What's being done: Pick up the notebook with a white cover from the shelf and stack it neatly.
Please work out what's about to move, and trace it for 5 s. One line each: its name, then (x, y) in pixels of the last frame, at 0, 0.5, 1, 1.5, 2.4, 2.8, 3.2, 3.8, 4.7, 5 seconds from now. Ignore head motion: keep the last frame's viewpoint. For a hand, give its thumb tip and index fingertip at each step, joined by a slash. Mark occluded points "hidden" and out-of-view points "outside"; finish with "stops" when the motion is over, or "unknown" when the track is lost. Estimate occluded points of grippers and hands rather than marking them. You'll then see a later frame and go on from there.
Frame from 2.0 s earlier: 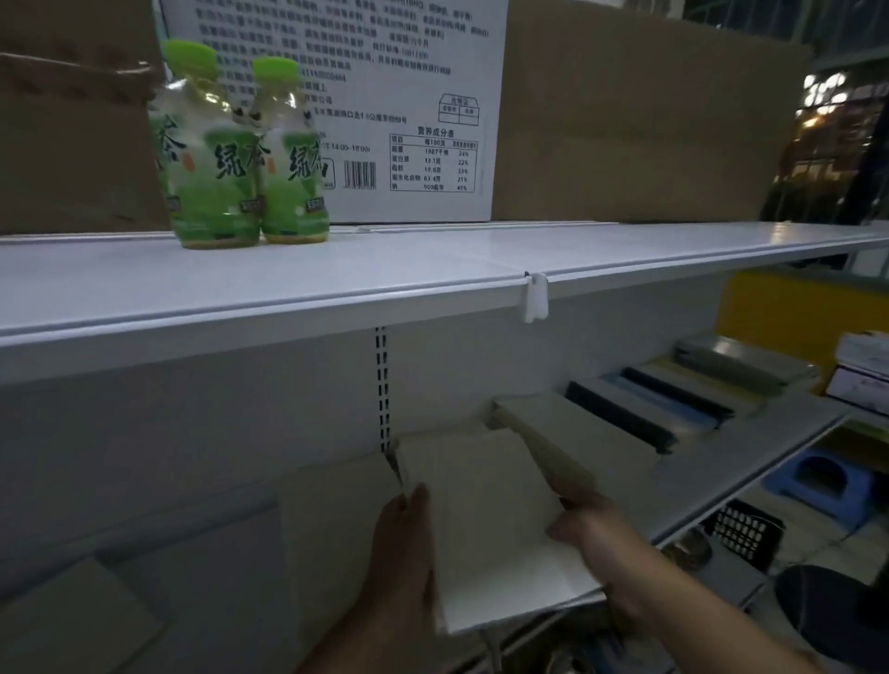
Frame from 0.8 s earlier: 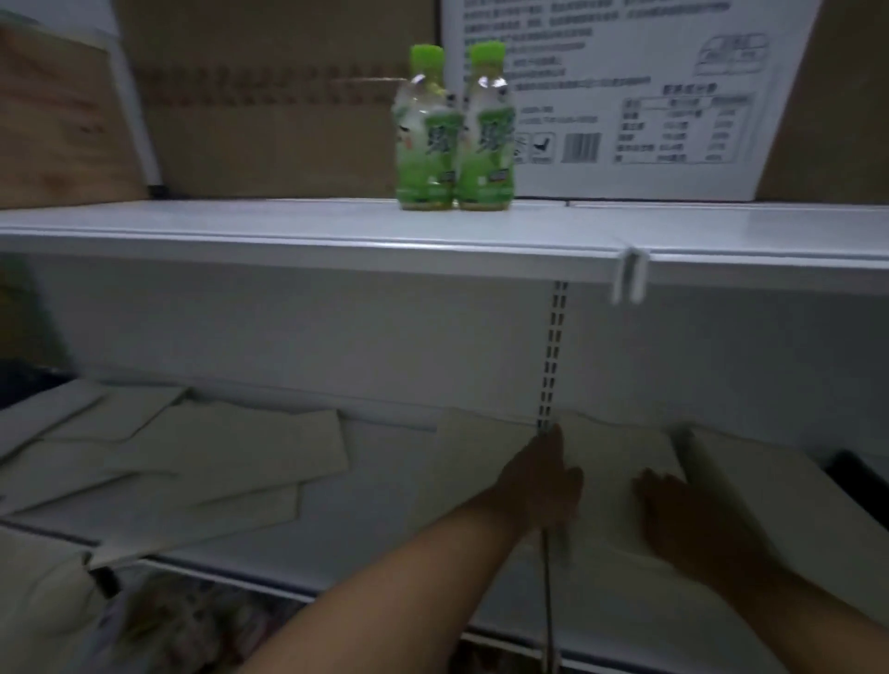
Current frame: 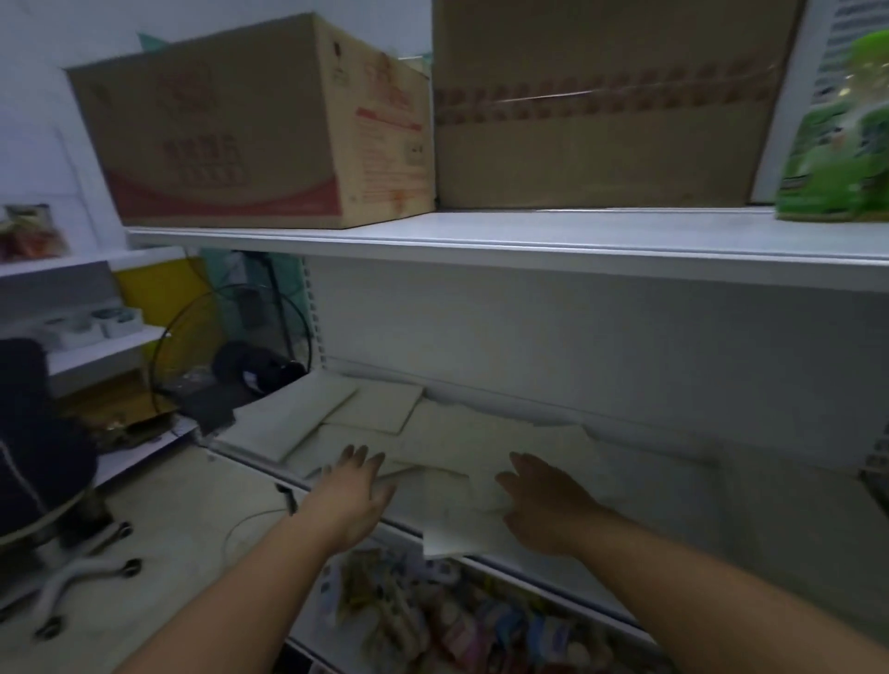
white notebook: (289, 414) (289, 414) (300, 425) (292, 402) (295, 419) (329, 405) (345, 414) (400, 439) hidden hidden
white notebook: (375, 406) (375, 406) (375, 406) (357, 391) (282, 439) (298, 447) (307, 458) (360, 480) hidden hidden
white notebook: hidden hidden hidden hidden hidden (477, 440) (477, 440) (442, 405) (735, 608) (822, 545)
left hand: (393, 478)/(383, 445) (324, 428)/(320, 411) (271, 409)/(263, 396) (249, 388)/(272, 373) (258, 380)/(292, 389) (295, 377)/(304, 363) (313, 377)/(326, 368) (366, 406)/(379, 395) (672, 517)/(687, 518) (769, 496)/(763, 506)
right hand: (502, 502)/(493, 460) (371, 423)/(368, 405) (342, 423)/(364, 397) (336, 388)/(360, 409) (301, 369)/(301, 368) (378, 448)/(441, 428) (393, 450)/(444, 432) (446, 420)/(450, 426) (830, 659)/(805, 617) outside

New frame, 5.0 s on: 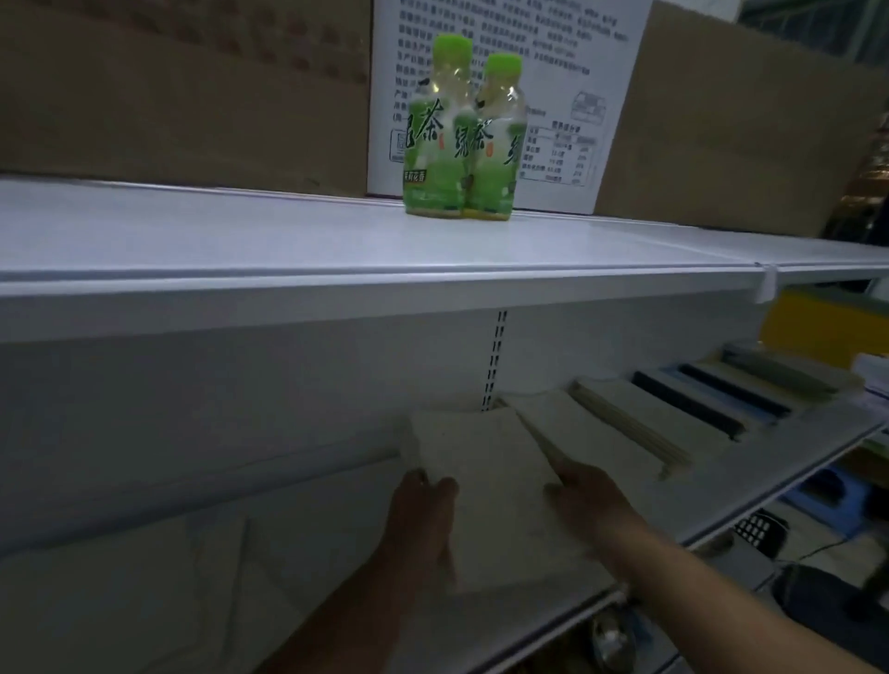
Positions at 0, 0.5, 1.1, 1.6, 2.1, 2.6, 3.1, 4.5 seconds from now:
white notebook: (493, 493) (475, 481) (484, 476) (476, 469) stops
white notebook: hidden hidden (68, 626) (68, 626) (17, 648) outside outside (9, 650)
left hand: (460, 480)/(452, 483) (459, 467)/(433, 455) (450, 479)/(419, 476) (106, 639)/(79, 584) outside outside outside outside
right hand: (553, 484)/(536, 471) (476, 463)/(470, 426) (469, 476)/(462, 478) (207, 594)/(223, 559) (140, 609)/(187, 570) (77, 527)/(70, 504) (186, 549)/(222, 488) (236, 578)/(243, 551)

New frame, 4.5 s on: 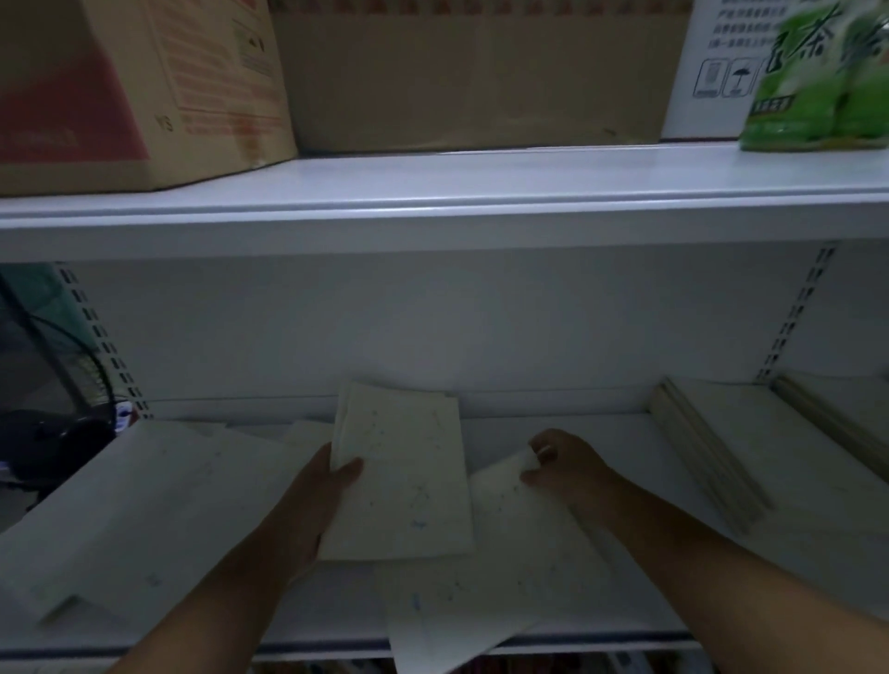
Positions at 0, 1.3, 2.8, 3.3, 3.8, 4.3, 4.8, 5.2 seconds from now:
white notebook: (400, 475) (832, 485) outside hidden hidden hidden hidden hidden
white notebook: hidden hidden hidden hidden (283, 521) (284, 512) (229, 494) (142, 498)
white notebook: hidden hidden hidden hidden hidden hidden (140, 599) (198, 534)
left hand: (365, 455)/(371, 441) (789, 456)/(759, 439) outside (469, 431)/(438, 382) (196, 587)/(172, 545) (239, 499)/(234, 462) (181, 505)/(192, 466) (100, 517)/(104, 490)
right hand: (522, 477)/(524, 459) outside/(885, 474) outside (605, 474)/(571, 411) (359, 528)/(350, 473) (352, 480)/(352, 471) (371, 458)/(373, 442) (239, 518)/(239, 510)

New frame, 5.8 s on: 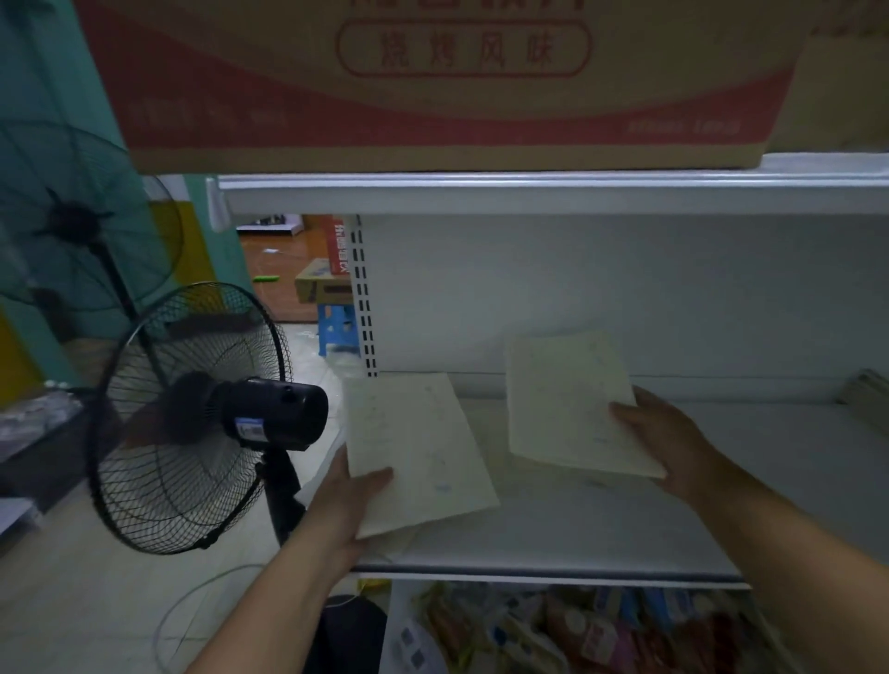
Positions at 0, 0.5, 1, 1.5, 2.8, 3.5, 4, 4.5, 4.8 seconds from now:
white notebook: (414, 452) (415, 446) (370, 451) (434, 444) outside outside hidden hidden hidden
white notebook: (576, 403) (481, 457) hidden hidden hidden hidden hidden hidden hidden
white notebook: hidden (358, 456) (450, 476) (639, 436) hidden hidden hidden hidden hidden
left hand: (393, 469)/(381, 435) (438, 460)/(432, 437) (325, 457)/(329, 425) (388, 450)/(392, 421) outside outside unknown
right hand: (608, 405)/(597, 383) (525, 425)/(512, 424) (473, 488)/(459, 489) (697, 428)/(686, 410) outside outside unknown

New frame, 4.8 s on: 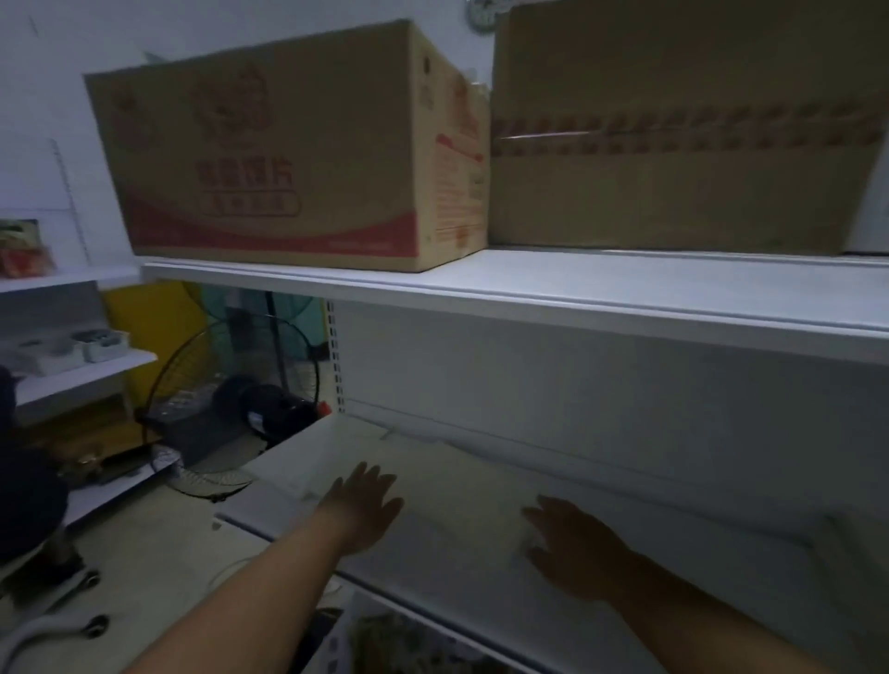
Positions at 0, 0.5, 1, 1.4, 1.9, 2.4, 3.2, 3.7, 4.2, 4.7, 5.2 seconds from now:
white notebook: (472, 497) (463, 497) (395, 477) (305, 443) (283, 446) (262, 415) hidden hidden hidden hidden hidden
white notebook: hidden (369, 467) (393, 476) (409, 483) (390, 456) (290, 475) (249, 453) (312, 447) hidden hidden hidden
stack of white notebooks: hidden hidden hidden hidden hidden hidden (341, 445) (403, 458) (504, 549) outside outside
left hand: (401, 494)/(394, 465) (359, 490)/(372, 479) (370, 444)/(376, 421) (280, 453)/(290, 439) (269, 460)/(280, 442) (255, 462)/(279, 439) (208, 447)/(239, 430) (289, 432)/(316, 413) (466, 517)/(485, 500) outside outside
right hand: (523, 537)/(518, 491) (491, 511)/(534, 462) (423, 438)/(427, 424) (394, 453)/(443, 438) (403, 421)/(437, 414) (298, 413)/(307, 404) (341, 453)/(352, 454) (427, 446)/(444, 428) (555, 561)/(557, 546) outside outside

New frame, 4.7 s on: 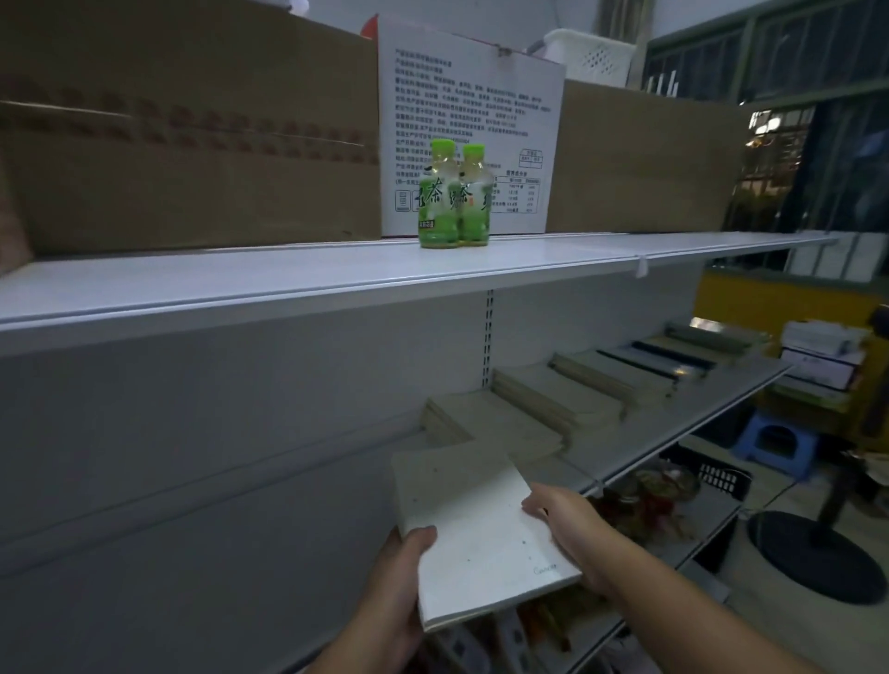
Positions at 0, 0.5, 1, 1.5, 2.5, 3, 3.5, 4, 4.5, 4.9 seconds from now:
stack of white notebooks: (479, 531) (497, 433) (495, 425) (492, 423) (477, 410) (471, 431) (470, 424) (488, 441) (481, 432) (478, 434)
left hand: (435, 537)/(444, 515) (478, 433)/(469, 429) (494, 411)/(440, 429) (482, 398)/(481, 421) (477, 434)/(428, 395) (466, 431)/(425, 424) (421, 447)/(429, 406) (442, 409)/(462, 439) (447, 402)/(448, 437) (487, 481)/(453, 470)
right hand: (521, 506)/(513, 499) (536, 422)/(524, 423) (524, 416)/(523, 410) (514, 413)/(510, 401) (489, 402)/(486, 377) (481, 445)/(486, 418) (491, 431)/(480, 428) (477, 397)/(484, 421) (474, 399)/(479, 419) (475, 389)/(486, 410)

